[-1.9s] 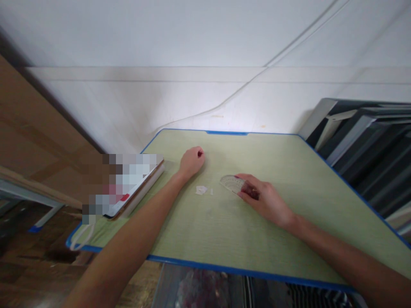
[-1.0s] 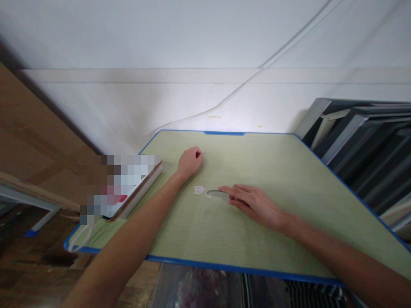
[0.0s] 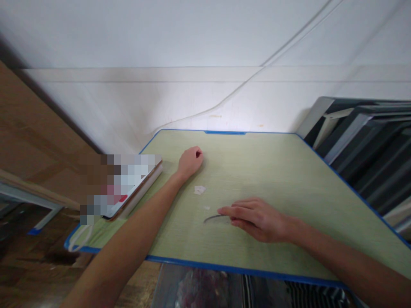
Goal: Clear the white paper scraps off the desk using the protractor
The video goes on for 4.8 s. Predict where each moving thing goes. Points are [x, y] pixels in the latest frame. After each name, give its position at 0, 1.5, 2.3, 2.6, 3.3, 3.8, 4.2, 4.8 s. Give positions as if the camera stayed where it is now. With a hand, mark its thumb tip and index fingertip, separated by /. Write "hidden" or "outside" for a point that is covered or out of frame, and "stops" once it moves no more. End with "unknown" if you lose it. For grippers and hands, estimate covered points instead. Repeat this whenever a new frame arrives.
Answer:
clear plastic protractor: [220, 219] [217, 249] [218, 249] [217, 248] [218, 249] [221, 226] [225, 216] [224, 228]
right hand: [232, 221]/[217, 212] [233, 248]/[214, 244] [235, 246]/[214, 241] [234, 248]/[214, 243] [234, 247]/[214, 243] [233, 227]/[218, 217] [235, 220]/[221, 211] [233, 233]/[218, 227]

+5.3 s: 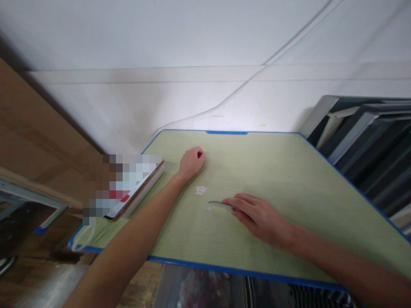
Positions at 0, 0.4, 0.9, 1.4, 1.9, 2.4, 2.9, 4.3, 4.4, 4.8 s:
clear plastic protractor: [224, 205] [223, 210] [222, 210] [222, 212] [221, 222] [220, 221] [219, 236] [219, 259] [219, 259] [226, 262]
small white paper scrap: [209, 209] [209, 209] [209, 210] [209, 213] [207, 224] [207, 230] [205, 242] [206, 266] [205, 266] hidden
right hand: [233, 209]/[223, 203] [232, 214]/[220, 209] [233, 216]/[220, 209] [232, 216]/[219, 210] [230, 224]/[218, 220] [230, 223]/[218, 218] [232, 239]/[217, 234] [234, 256]/[221, 255] [234, 256]/[221, 255] [235, 260]/[222, 261]

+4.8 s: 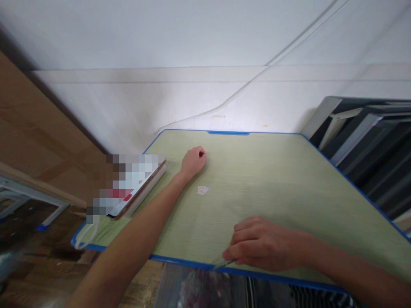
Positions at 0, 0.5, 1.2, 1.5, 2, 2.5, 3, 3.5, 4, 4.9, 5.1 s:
clear plastic protractor: [227, 262] [230, 192] [224, 187] [223, 189] [223, 193] [221, 196] [221, 201] [219, 205] [218, 206] [217, 216] [220, 222]
right hand: [237, 261]/[223, 261] [238, 195]/[232, 193] [237, 192]/[221, 188] [236, 193]/[222, 190] [236, 193]/[223, 193] [236, 197]/[221, 198] [234, 201]/[219, 202] [230, 206]/[216, 205] [232, 208]/[216, 205] [231, 213]/[215, 216] [231, 222]/[218, 223]

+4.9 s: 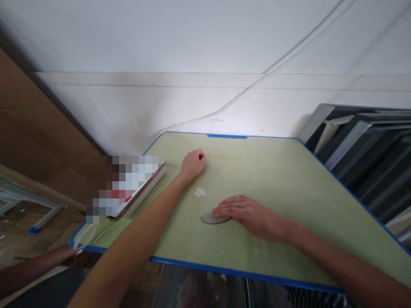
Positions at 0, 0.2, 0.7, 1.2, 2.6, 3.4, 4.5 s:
clear plastic protractor: [216, 218] [218, 224] [224, 215] [226, 235] [223, 227] [219, 182] [221, 191]
right hand: [230, 215]/[214, 218] [229, 224]/[216, 225] [231, 213]/[219, 206] [231, 230]/[219, 222] [231, 222]/[218, 213] [227, 183]/[226, 175] [228, 189]/[223, 182]

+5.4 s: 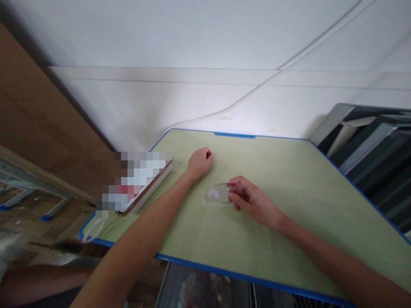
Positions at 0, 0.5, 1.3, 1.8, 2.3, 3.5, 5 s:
clear plastic protractor: [220, 194] [222, 193] [218, 202] [216, 205] [215, 212] [214, 233] [207, 239]
thin white paper sliver: [203, 204] [203, 207] [203, 212] [203, 217] [201, 227] [197, 249] [189, 256]
right hand: [229, 194]/[228, 189] [230, 193]/[228, 190] [227, 199]/[228, 201] [226, 203]/[230, 204] [226, 208]/[229, 210] [224, 227]/[230, 227] [216, 235]/[217, 241]

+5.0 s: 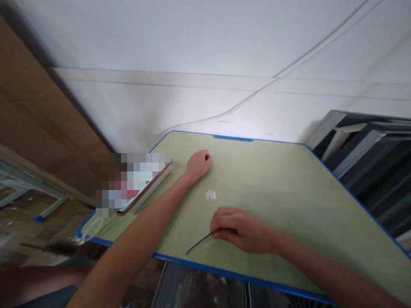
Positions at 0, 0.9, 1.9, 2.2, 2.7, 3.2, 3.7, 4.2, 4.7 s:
clear plastic protractor: [204, 240] [210, 243] [230, 190] [234, 192] [239, 200] [242, 197] [244, 197] [246, 196] [247, 192]
pile of white paper scraps: [211, 195] [211, 195] [211, 195] [216, 196] [223, 209] [223, 206] stops
right hand: [213, 235]/[214, 241] [217, 237]/[220, 241] [234, 189]/[241, 192] [238, 192]/[245, 198] [241, 198]/[251, 199] [244, 196]/[254, 199] [245, 196]/[255, 199] [247, 195]/[255, 199] [250, 191]/[260, 194]

